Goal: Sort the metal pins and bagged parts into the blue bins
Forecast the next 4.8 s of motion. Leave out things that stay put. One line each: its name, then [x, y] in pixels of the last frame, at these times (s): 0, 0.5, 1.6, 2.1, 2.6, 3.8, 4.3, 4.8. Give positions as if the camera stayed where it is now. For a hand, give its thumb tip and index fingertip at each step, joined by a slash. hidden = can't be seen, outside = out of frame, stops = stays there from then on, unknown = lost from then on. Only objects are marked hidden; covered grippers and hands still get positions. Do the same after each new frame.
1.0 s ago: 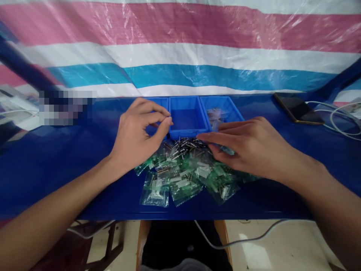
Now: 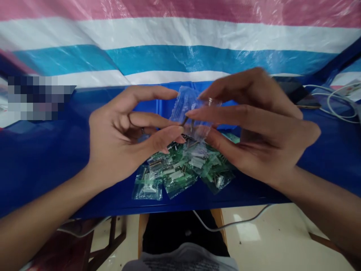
clear bag of screws: [191, 114] [218, 90] hidden hidden hidden hidden hidden hidden
clear bag of screws: [196, 151] [196, 151] [194, 116] [194, 113] [188, 136] [206, 101] stops
clear bag of screws: hidden hidden hidden hidden hidden [149, 143] [160, 142] [167, 142]
left hand: [183, 132]/[180, 93] [156, 94]/[153, 88] [163, 112]/[171, 93] [169, 111]/[167, 111] [176, 123]/[185, 123] [123, 62]/[140, 89] [99, 48]/[121, 81] [132, 73]/[143, 100]
right hand: [198, 126]/[186, 129] [226, 83]/[226, 81] [206, 114]/[193, 118] [199, 139]/[182, 107] [195, 133]/[190, 141] [242, 67]/[225, 85] [153, 147]/[148, 153] [183, 143]/[180, 150]

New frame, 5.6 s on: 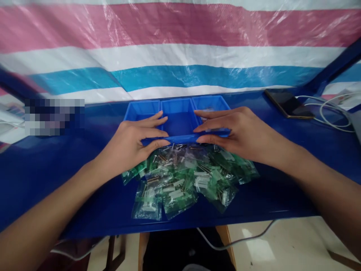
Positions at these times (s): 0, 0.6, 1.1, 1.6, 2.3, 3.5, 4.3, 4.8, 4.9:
clear bag of screws: [189, 156] [189, 156] [191, 145] [181, 136] [207, 118] [207, 118] hidden hidden hidden
clear bag of screws: hidden hidden hidden hidden hidden [169, 158] [179, 160] [180, 131] [181, 132]
left hand: [171, 144]/[173, 138] [170, 138]/[175, 132] [167, 150]/[181, 136] [175, 143]/[175, 147] [159, 118]/[161, 136] [161, 120]/[163, 129] [166, 134]/[177, 126] [164, 127]/[170, 135] [168, 130]/[176, 135]
right hand: [197, 138]/[191, 137] [198, 161]/[189, 155] [201, 137]/[196, 136] [193, 141]/[180, 139] [192, 162]/[173, 159] [185, 174]/[166, 164] [189, 164]/[173, 167] [196, 154]/[183, 128] [196, 154]/[176, 129]

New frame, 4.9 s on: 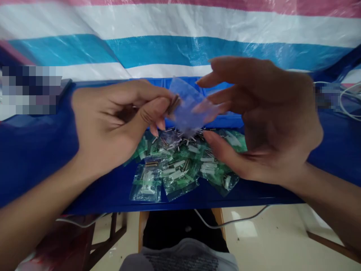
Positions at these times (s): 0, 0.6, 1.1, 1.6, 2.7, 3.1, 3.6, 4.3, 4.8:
clear bag of screws: [186, 107] [222, 96] [220, 95] hidden hidden hidden hidden hidden hidden
clear bag of screws: [168, 140] [168, 140] [168, 141] [193, 101] [200, 120] [187, 128] [224, 87] [224, 87] hidden
clear bag of screws: [151, 164] [151, 164] [151, 164] [151, 164] [151, 164] [151, 164] [151, 164] [149, 160] [187, 89]
left hand: [172, 101]/[182, 107] [163, 94]/[171, 81] [157, 92]/[167, 92] [169, 117]/[192, 90] [182, 121]/[191, 122] [183, 121]/[194, 114] [164, 99]/[176, 96] [159, 92]/[168, 92] [169, 109]/[180, 99]
right hand: [203, 132]/[185, 92] [237, 72]/[236, 67] [177, 176]/[171, 160] [212, 120]/[197, 96] [204, 116]/[193, 91] [199, 129]/[195, 135] [277, 48]/[268, 30] [176, 208]/[162, 169] [212, 127]/[198, 77]

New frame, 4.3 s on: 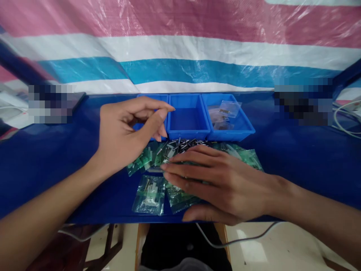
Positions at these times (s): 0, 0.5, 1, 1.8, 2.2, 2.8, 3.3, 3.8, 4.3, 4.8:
clear bag of screws: [156, 170] [191, 113] [198, 129] [228, 95] [220, 107] stops
metal pin: hidden hidden hidden hidden hidden [199, 138] [204, 128] [174, 122] stops
left hand: [168, 111]/[176, 110] [177, 125]/[187, 119] [203, 128]/[186, 138] [167, 102]/[174, 105] [173, 126]/[177, 122] [173, 134]/[179, 132] [177, 136]/[178, 126] [177, 138]/[180, 124] [177, 128]/[179, 128] [163, 118]/[167, 133]
right hand: [181, 218]/[167, 179] [215, 143]/[203, 108] [204, 147]/[204, 169] [232, 97]/[233, 89] [212, 133]/[199, 137] [199, 144]/[190, 145] [204, 128]/[205, 128] [209, 125]/[200, 124] [199, 152]/[188, 155] [207, 132]/[200, 135]

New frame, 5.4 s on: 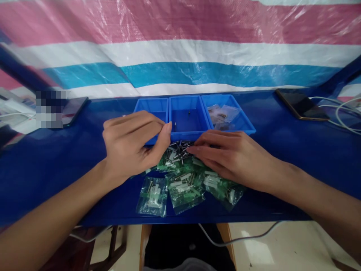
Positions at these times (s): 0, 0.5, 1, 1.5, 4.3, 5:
metal pin: [187, 150] [197, 123] [182, 110] [182, 110] [182, 110] hidden
metal pin: hidden hidden hidden hidden [194, 125] [185, 118]
right hand: [200, 151]/[186, 152] [207, 127]/[205, 124] [197, 152]/[186, 156] [200, 145]/[192, 151] [206, 123]/[204, 124] [196, 154]/[183, 160]

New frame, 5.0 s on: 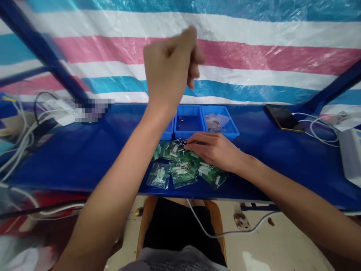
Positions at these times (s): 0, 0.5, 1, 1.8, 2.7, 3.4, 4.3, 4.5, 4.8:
metal pin: [185, 145] [199, 132] [185, 127] [185, 127] hidden hidden hidden hidden hidden
metal pin: hidden hidden [186, 146] [191, 140] [185, 128] hidden hidden hidden hidden
metal pin: hidden hidden hidden hidden [186, 148] [194, 137] [182, 119] stops
metal pin: hidden hidden hidden hidden hidden hidden [192, 142] [192, 138] [193, 135]
left hand: [189, 24]/[199, 59] [191, 120]/[183, 119] [177, 134]/[180, 126] stops
right hand: [193, 145]/[183, 150] [201, 128]/[197, 130] [195, 145]/[186, 149] [194, 139]/[190, 141] [192, 147]/[185, 148] [196, 134]/[192, 136] [200, 143]/[191, 146] [203, 138]/[190, 142] [207, 134]/[191, 138]

